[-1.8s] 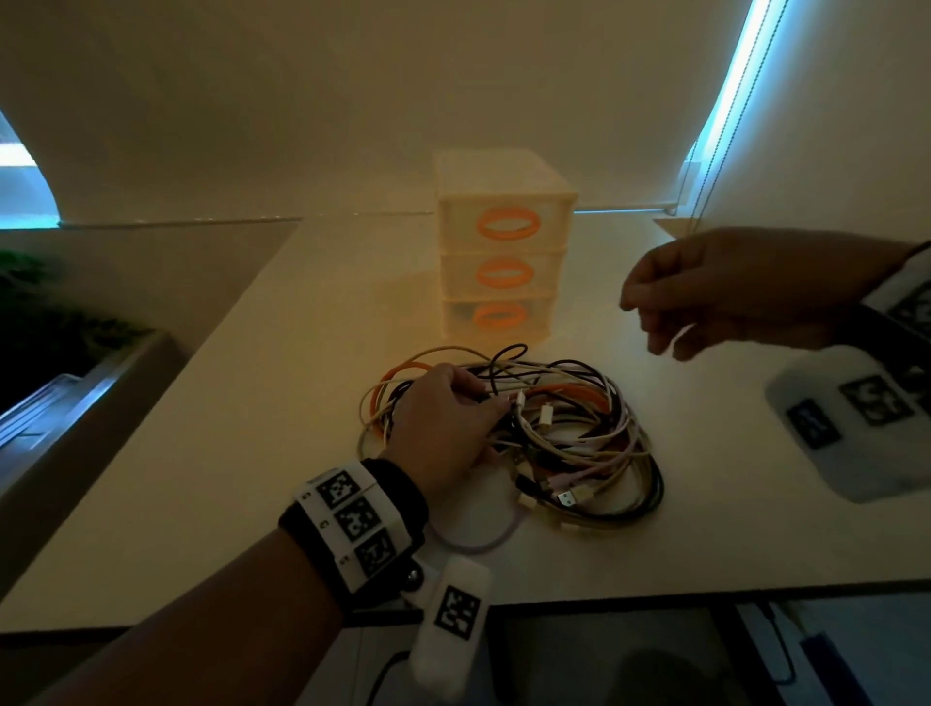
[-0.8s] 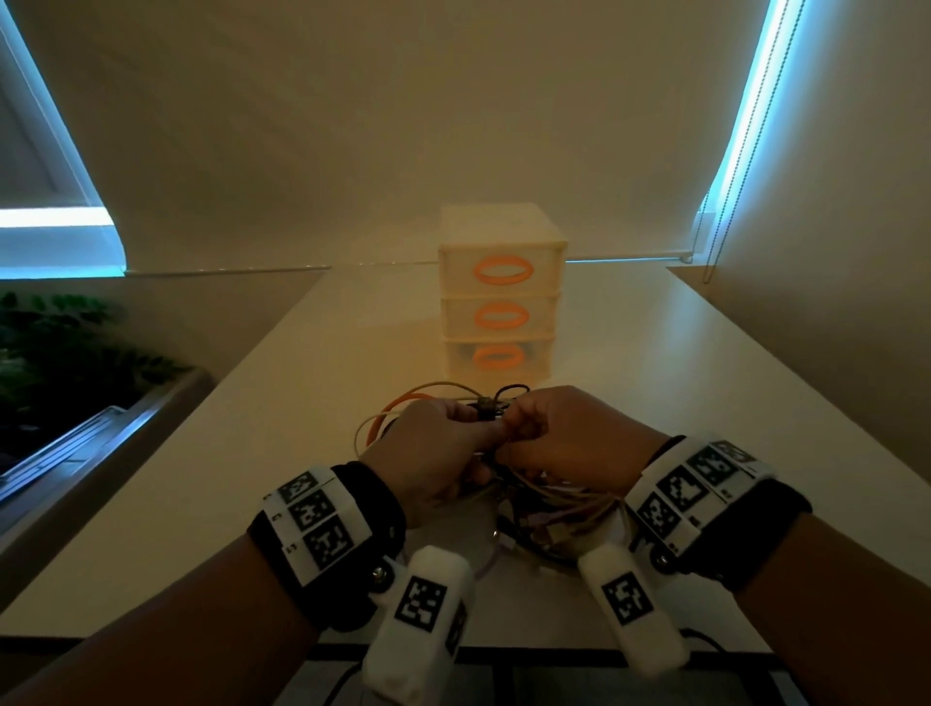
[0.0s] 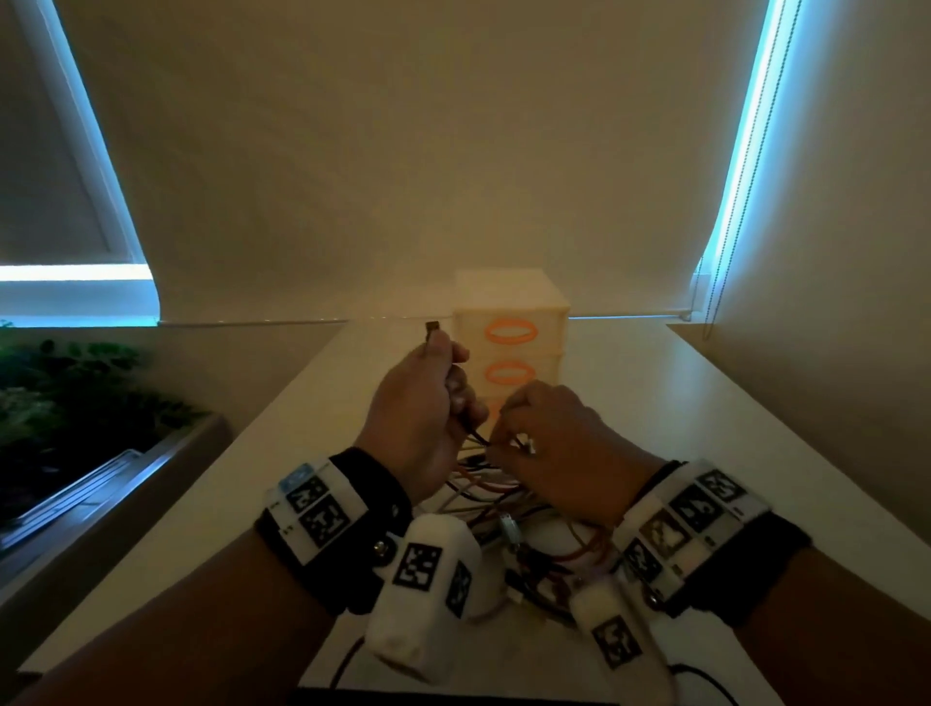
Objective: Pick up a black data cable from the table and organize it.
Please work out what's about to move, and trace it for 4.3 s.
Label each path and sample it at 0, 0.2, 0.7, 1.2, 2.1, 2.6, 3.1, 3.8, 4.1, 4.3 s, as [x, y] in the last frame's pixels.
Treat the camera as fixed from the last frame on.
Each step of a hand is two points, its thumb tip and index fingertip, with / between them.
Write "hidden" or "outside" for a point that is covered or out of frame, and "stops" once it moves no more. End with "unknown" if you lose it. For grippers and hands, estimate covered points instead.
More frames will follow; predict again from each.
black data cable: [474, 434] [459, 420] [458, 451] [437, 414] [386, 399] [472, 363] [475, 358] [394, 406] [389, 372] [388, 370]
tangle of assorted cables: [516, 524] [516, 524] [516, 524] [516, 524] [533, 523] [546, 518] [537, 522] [516, 525] stops
left hand: [437, 338]/[461, 363] [428, 313]/[446, 355] [372, 302]/[393, 347] [324, 272]/[328, 324] [242, 322]/[237, 355] [461, 428]/[459, 482] [451, 402]/[490, 455] [366, 328]/[430, 343] [341, 288]/[413, 289] [349, 276]/[438, 276]
right hand: [485, 447]/[491, 451] [465, 422]/[468, 444] [512, 444]/[509, 453] [515, 428]/[533, 453] [513, 352]/[528, 381] [514, 293]/[519, 328] [539, 290]/[530, 327] [464, 436]/[469, 460] [465, 432]/[486, 471] [467, 453]/[503, 487]

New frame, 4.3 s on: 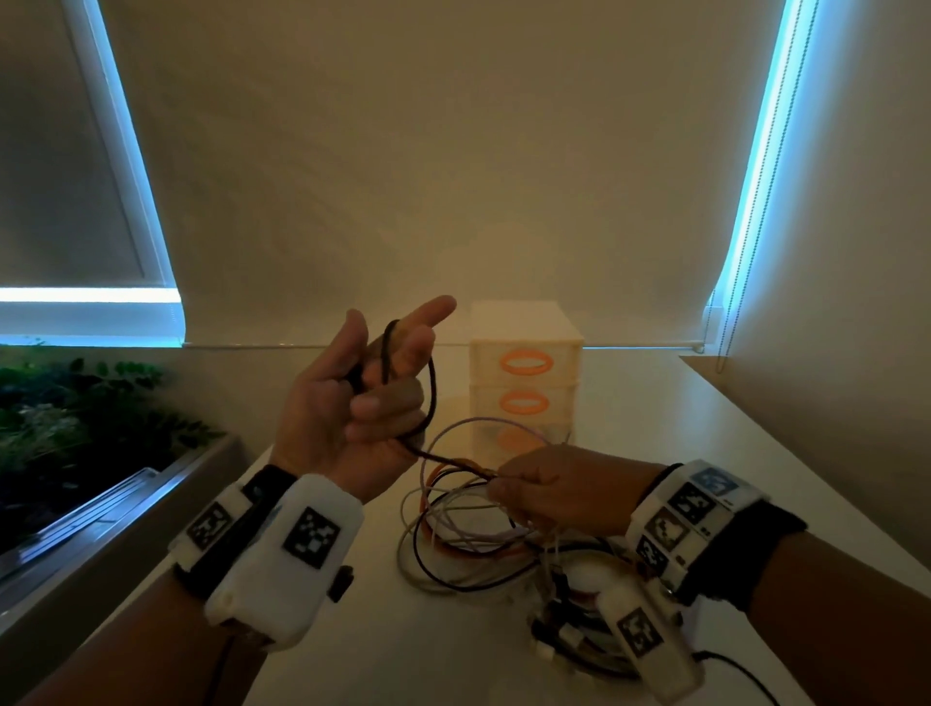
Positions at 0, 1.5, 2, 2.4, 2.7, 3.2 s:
black data cable: [412, 400] [364, 375] [457, 464] [423, 422] [406, 385] [463, 427]
tangle of assorted cables: [531, 553] [540, 569] [574, 572] [548, 563] [548, 569] [559, 559]
left hand: [380, 313]/[460, 313] [330, 298]/[393, 291] [474, 421]/[522, 466] [408, 360]/[456, 375] [371, 324]/[431, 324] [440, 348]/[512, 371]
right hand: [483, 481]/[517, 516] [518, 445]/[525, 467] [493, 361]/[493, 396] [452, 412]/[455, 438] [476, 446]/[483, 475] [486, 389]/[492, 420]

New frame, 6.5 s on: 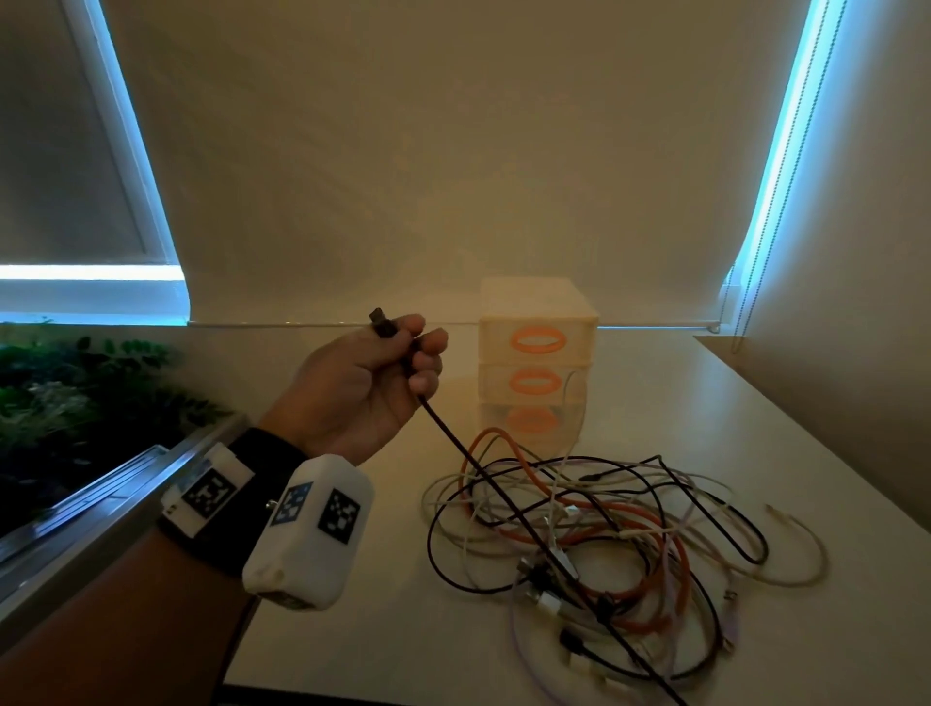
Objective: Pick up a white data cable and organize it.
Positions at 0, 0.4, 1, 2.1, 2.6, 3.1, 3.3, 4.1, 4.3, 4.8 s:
black data cable: hidden hidden hidden [444, 499] [450, 502] [470, 498] [494, 493] [461, 475] [463, 495] [462, 463]
white data cable: hidden hidden hidden hidden [528, 473] [510, 377] [498, 340] [504, 435] [522, 415] [475, 396]

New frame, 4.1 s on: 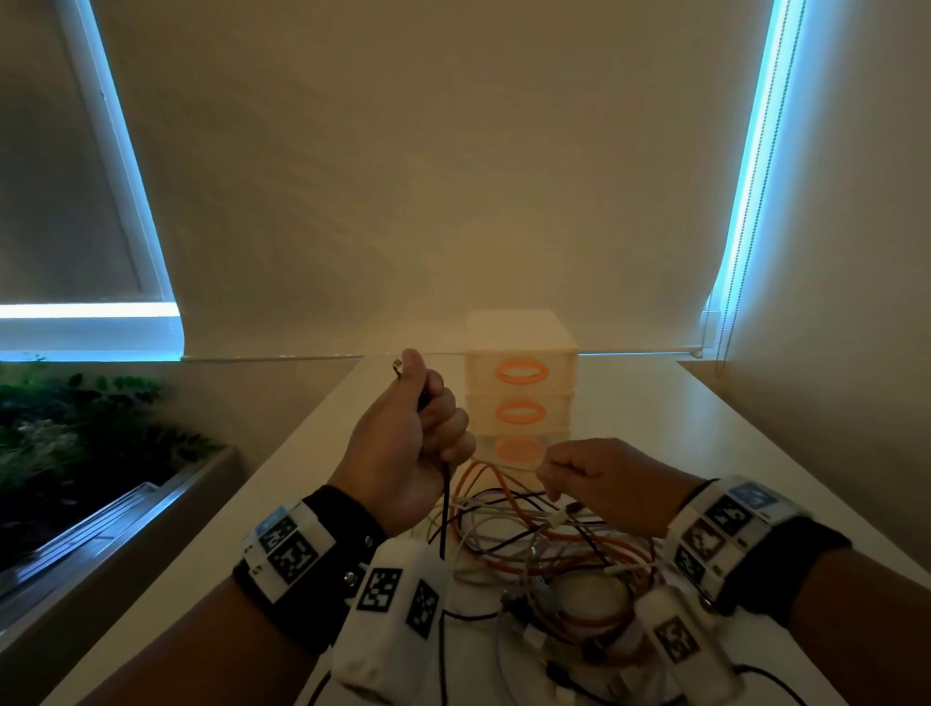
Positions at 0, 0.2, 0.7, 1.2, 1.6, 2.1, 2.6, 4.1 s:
black data cable: [445, 507] [447, 526] [446, 494] [430, 502] [429, 517] [406, 490] [413, 477] [411, 465]
white data cable: [487, 466] [503, 446] [458, 429] [443, 437] [460, 442] [420, 408] [428, 422] [433, 429]
tangle of assorted cables: [564, 579] [564, 579] [564, 579] [568, 592] [595, 580] [582, 574] [614, 522] [587, 578]
left hand: [409, 350]/[439, 395] [472, 374]/[486, 427] [467, 379]/[508, 405] [404, 355]/[459, 356] [456, 382]/[499, 418] [407, 376]/[439, 381] [385, 366]/[422, 359] [396, 351]/[424, 346]
right hand: [540, 468]/[553, 499] [518, 410]/[533, 430] [483, 377]/[493, 401] [508, 486]/[526, 517] [504, 401]/[516, 419] [450, 399]/[447, 404] [472, 477]/[465, 480] [470, 474]/[460, 474]

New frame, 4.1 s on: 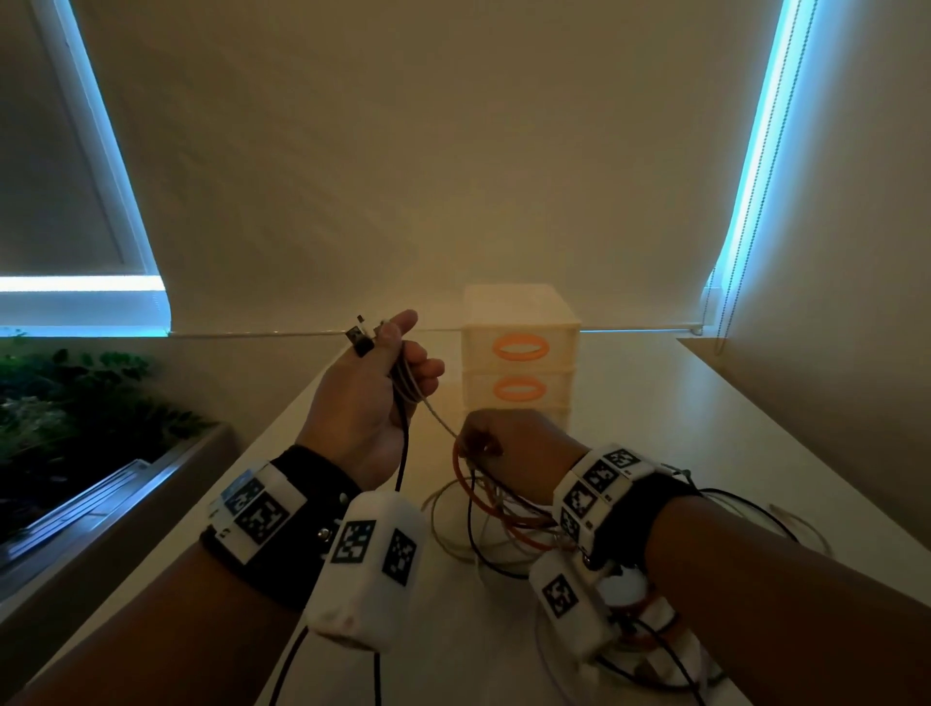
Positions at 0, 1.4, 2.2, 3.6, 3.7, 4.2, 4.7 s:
black data cable: [404, 444] [378, 450] [354, 441] [390, 477] [389, 479] [372, 501] [341, 464]
white data cable: [428, 406] [429, 386] [411, 376] [467, 436] [465, 439] [433, 427] [395, 358]
tangle of assorted cables: [589, 560] [574, 553] [566, 555] [564, 560] stops
left hand: [387, 324]/[418, 319] [353, 334]/[383, 330] [329, 319]/[357, 312] [420, 362]/[450, 378] [422, 367]/[452, 385] [448, 381]/[439, 403] [385, 322]/[403, 361]
right hand: [466, 453]/[456, 453] [492, 352]/[498, 356] [469, 371]/[484, 437] [474, 408]/[473, 412] [469, 409]/[475, 411] [446, 417]/[452, 421] [462, 452]/[474, 461]

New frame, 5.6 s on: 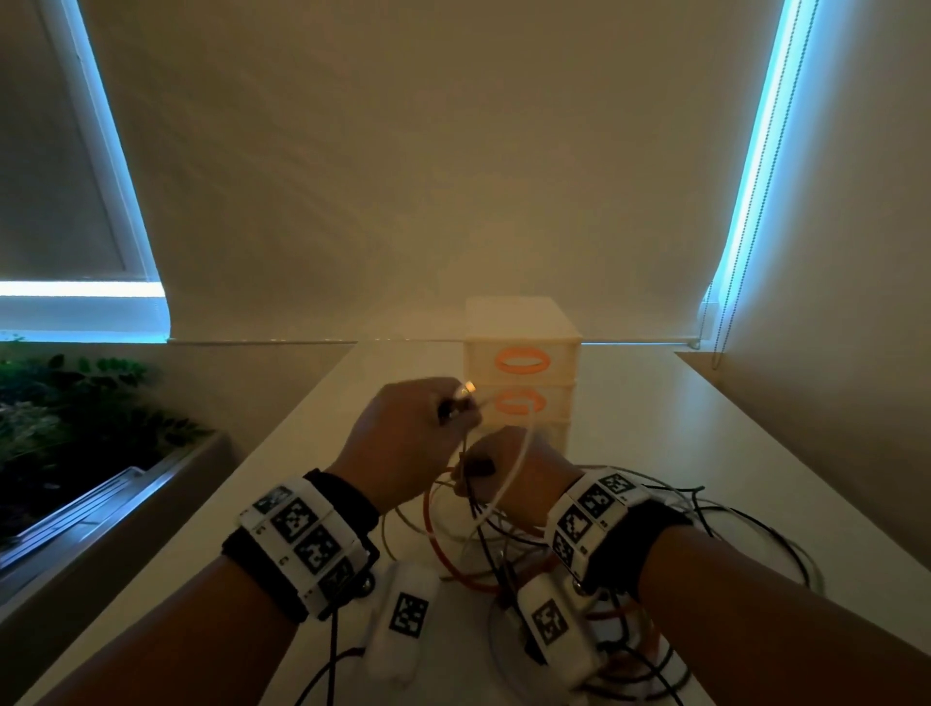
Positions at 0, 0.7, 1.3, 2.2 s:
black data cable: [335, 626] [339, 617] [379, 498] [388, 527]
white data cable: [516, 454] [453, 354] [553, 511] [468, 440]
left hand: [475, 409]/[470, 422] [447, 376]/[448, 381] [408, 369]/[434, 386] [457, 393]/[456, 435]
right hand: [456, 483]/[461, 484] [477, 363]/[453, 399] [604, 395]/[568, 367] [484, 417]/[504, 447]

